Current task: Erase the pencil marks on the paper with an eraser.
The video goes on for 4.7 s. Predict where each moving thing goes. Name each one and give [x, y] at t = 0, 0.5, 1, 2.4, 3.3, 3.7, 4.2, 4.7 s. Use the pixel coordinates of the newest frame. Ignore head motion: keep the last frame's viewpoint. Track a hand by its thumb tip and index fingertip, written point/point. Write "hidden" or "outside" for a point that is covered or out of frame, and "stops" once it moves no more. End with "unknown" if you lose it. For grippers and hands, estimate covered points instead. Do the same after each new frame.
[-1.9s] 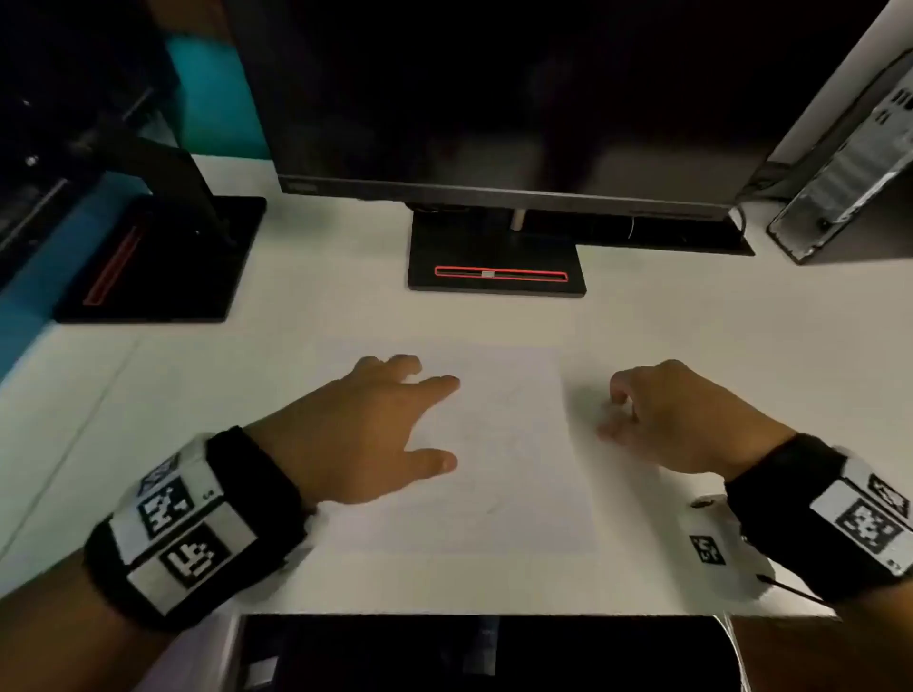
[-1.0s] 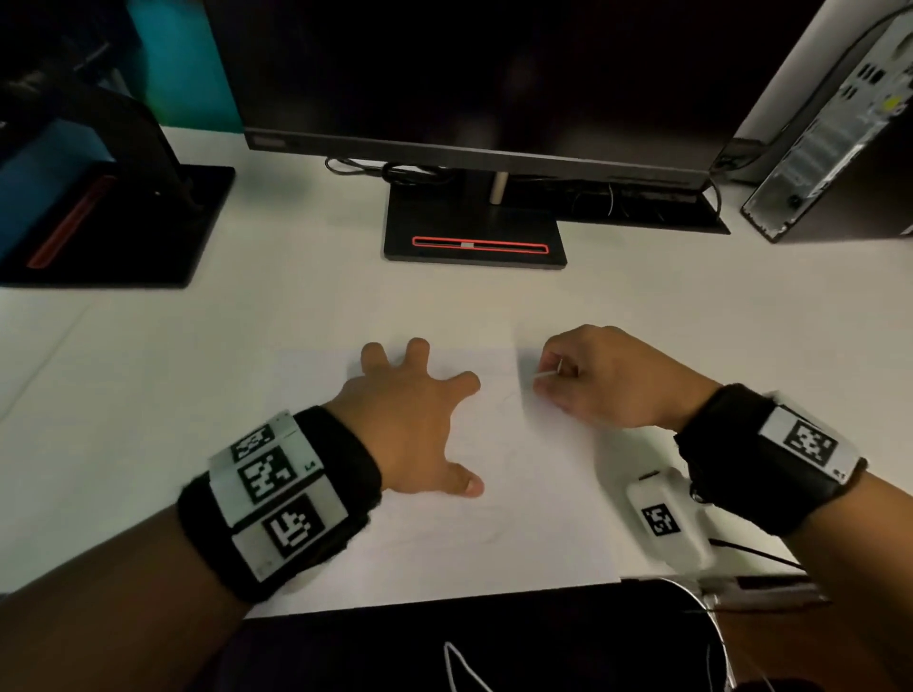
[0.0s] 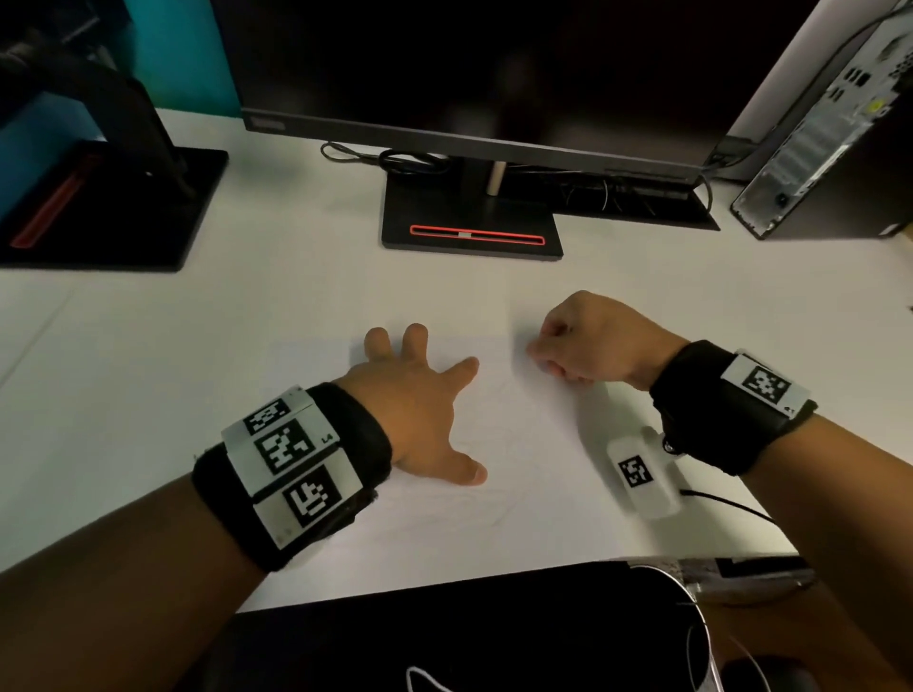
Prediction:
right hand: [537, 349]/[551, 372] [527, 351]/[544, 374] [515, 362]/[534, 381] [509, 373]/[544, 387] [497, 374]/[532, 387] [493, 392]/[529, 404] [505, 406]/[542, 412] [512, 405]/[546, 415]

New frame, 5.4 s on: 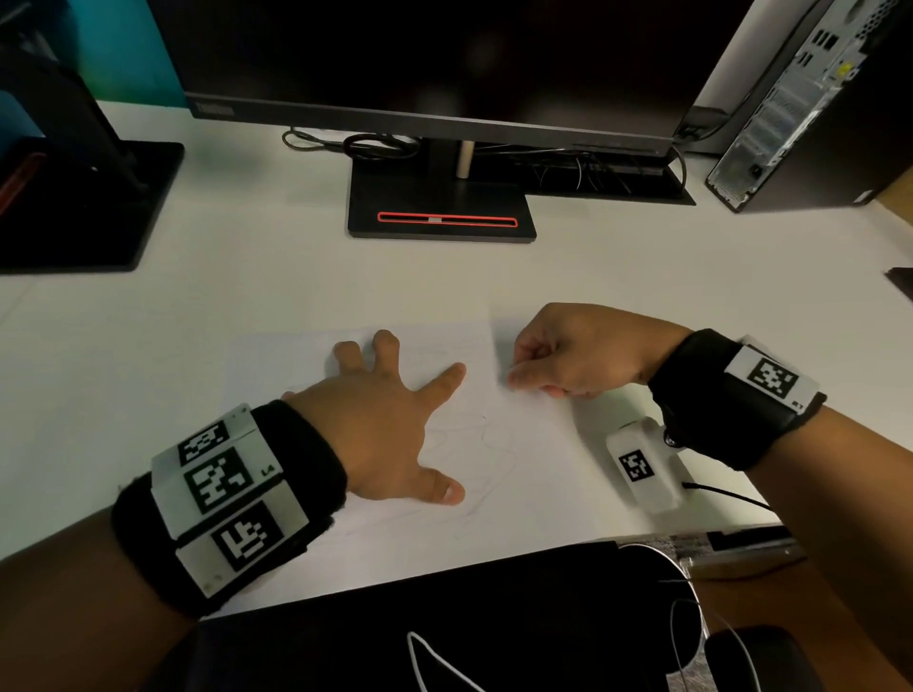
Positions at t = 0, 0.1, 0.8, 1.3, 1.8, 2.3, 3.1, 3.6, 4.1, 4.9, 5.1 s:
small white eraser: [506, 390] [510, 390] [501, 389] [495, 389] [488, 391] [482, 387] [475, 391] [492, 397] [501, 395] [504, 407] [509, 424]
white paper sheet with pencil marks: [398, 447] [399, 446] [390, 424] stops
left hand: [462, 492]/[460, 361] [462, 494]/[459, 362] [451, 474]/[446, 345] [452, 486]/[443, 346] [451, 489]/[443, 347] [450, 485]/[442, 345] [452, 485]/[443, 346] [451, 487]/[443, 346] [452, 485]/[444, 345] [445, 526]/[454, 366] [445, 524]/[455, 365]
right hand: [511, 376]/[544, 389] [508, 396]/[541, 405] [498, 368]/[528, 383] [488, 395]/[517, 404] [482, 398]/[512, 406] [475, 395]/[505, 406] [468, 396]/[500, 405] [484, 402]/[515, 413] [490, 405]/[521, 418] [491, 414]/[523, 425] [498, 431]/[532, 440]

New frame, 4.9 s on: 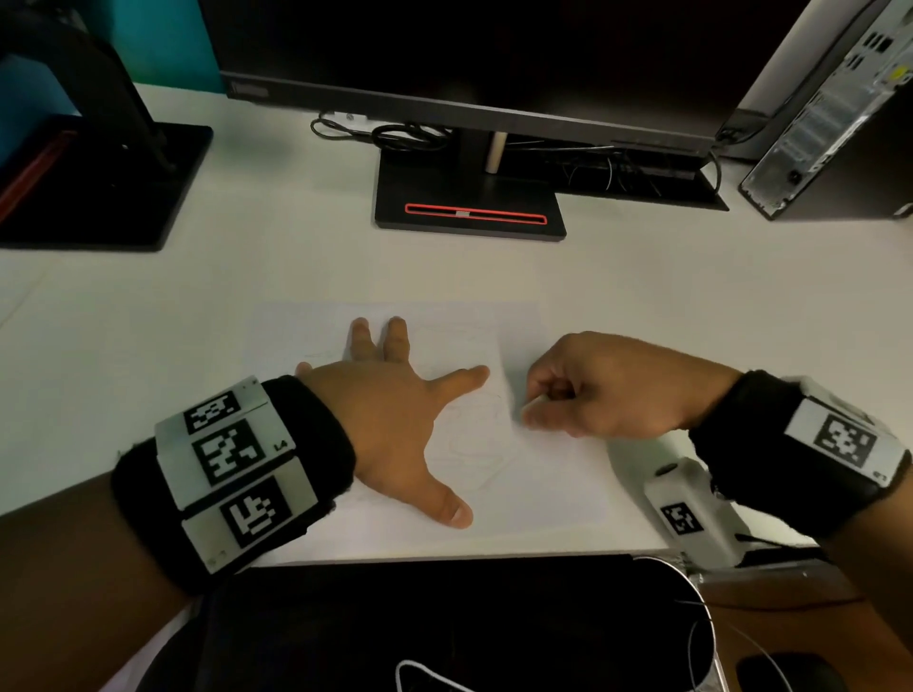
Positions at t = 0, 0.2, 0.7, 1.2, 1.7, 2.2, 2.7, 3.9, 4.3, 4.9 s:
small white eraser: [532, 407] [538, 425] [547, 472] [562, 469] [561, 466] [545, 472] [542, 448] [520, 473] [524, 441] [520, 422]
right hand: [519, 414]/[552, 427] [525, 431]/[561, 443] [537, 474]/[573, 480] [553, 469]/[590, 475] [549, 470]/[589, 477] [536, 475]/[577, 482] [531, 456]/[567, 465] [510, 476]/[549, 482] [514, 443]/[549, 452] [508, 430]/[543, 440]

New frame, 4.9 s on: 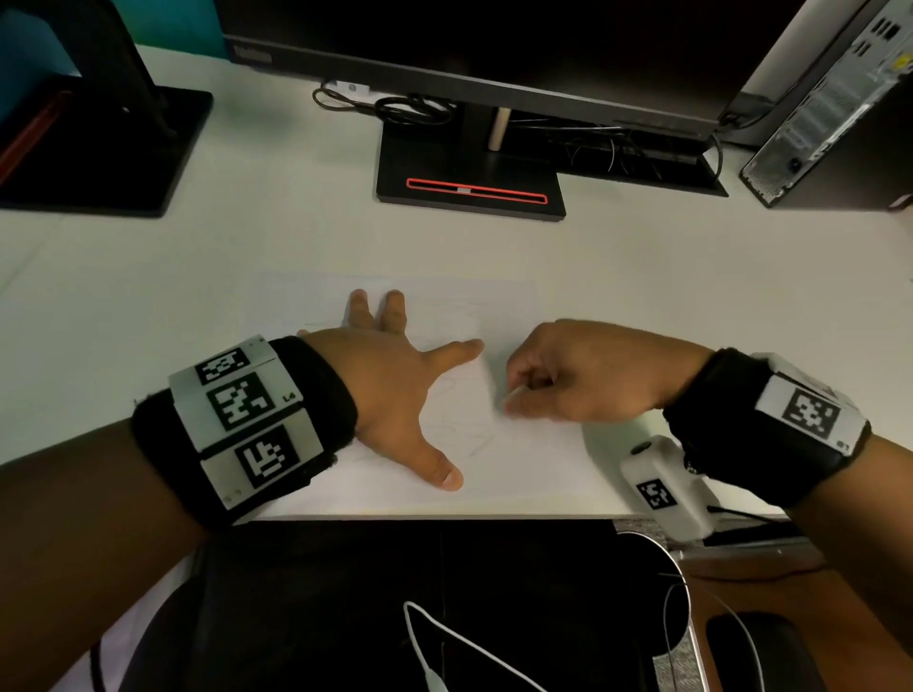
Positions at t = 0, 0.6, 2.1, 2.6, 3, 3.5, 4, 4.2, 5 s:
small white eraser: [514, 394] [511, 380] [498, 350] [489, 378] [496, 340] [485, 361] [478, 359] hidden hidden
left hand: [459, 488]/[474, 335] [458, 488]/[475, 335] [458, 487]/[474, 337] [458, 490]/[468, 335] [455, 489]/[445, 320] stops
right hand: [502, 401]/[535, 411] [500, 388]/[534, 398] [488, 353]/[526, 365] [481, 378]/[522, 383] [485, 345]/[527, 355] [475, 361]/[516, 373] [468, 358]/[513, 368] [484, 325]/[529, 339] [476, 336]/[525, 352]

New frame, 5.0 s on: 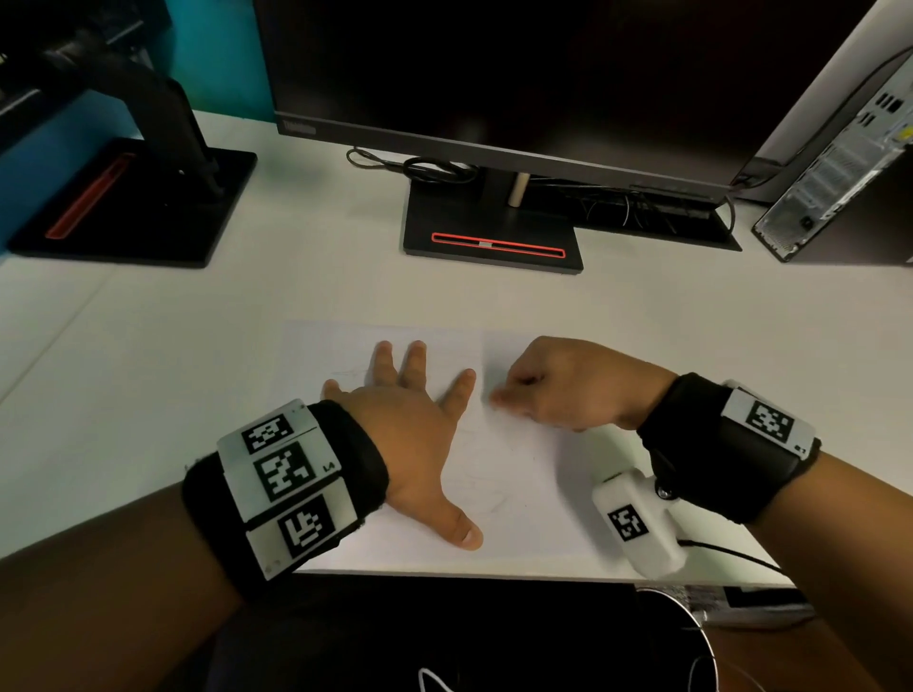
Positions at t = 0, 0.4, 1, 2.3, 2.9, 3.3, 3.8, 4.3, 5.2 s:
right hand: [496, 389]/[545, 406] [506, 361]/[547, 387] [505, 354]/[541, 378] [499, 348]/[532, 370] [514, 338]/[546, 366] [496, 356]/[528, 379] [486, 347]/[521, 373] [485, 335]/[520, 361] [485, 350]/[522, 371]

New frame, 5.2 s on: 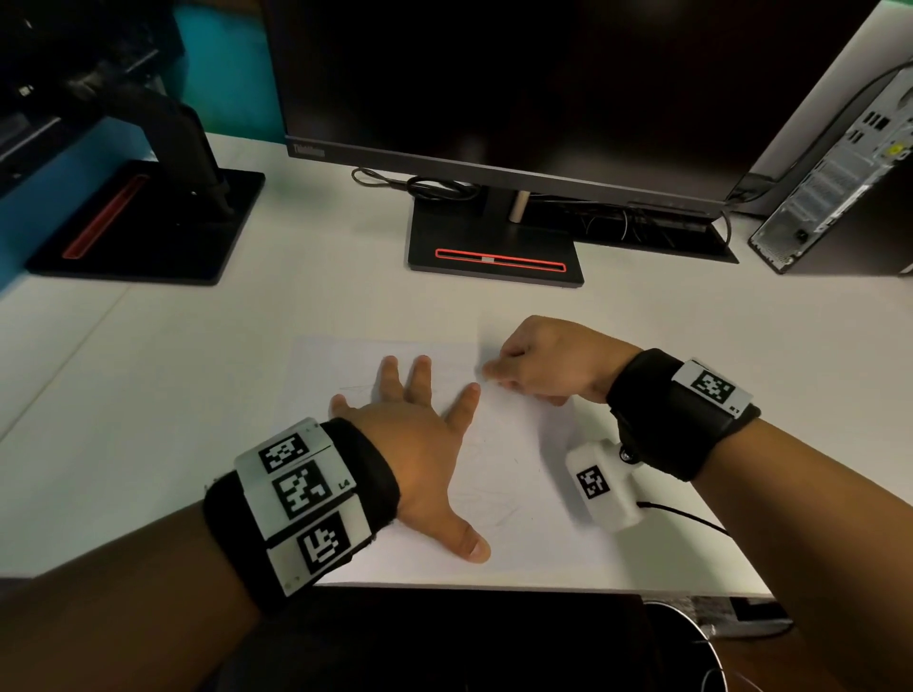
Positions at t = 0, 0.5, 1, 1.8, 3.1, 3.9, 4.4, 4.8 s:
small white eraser: hidden hidden hidden [615, 390] [546, 384] [472, 402] [480, 378] [517, 352]
white paper sheet with pencil marks: [437, 457] [437, 457] [437, 457] [428, 439] [420, 471] stops
left hand: [480, 559]/[469, 386] [481, 560]/[472, 388] [480, 560]/[473, 389] [411, 538]/[435, 369] [420, 573]/[437, 386] [422, 575]/[421, 383] [424, 574]/[408, 385] [420, 573]/[435, 385]
right hand: [489, 364]/[526, 384] [476, 360]/[512, 381] [493, 334]/[522, 364] [603, 369]/[583, 378] [549, 373]/[513, 394] [471, 383]/[446, 432] [480, 367]/[461, 410] [521, 340]/[523, 366]

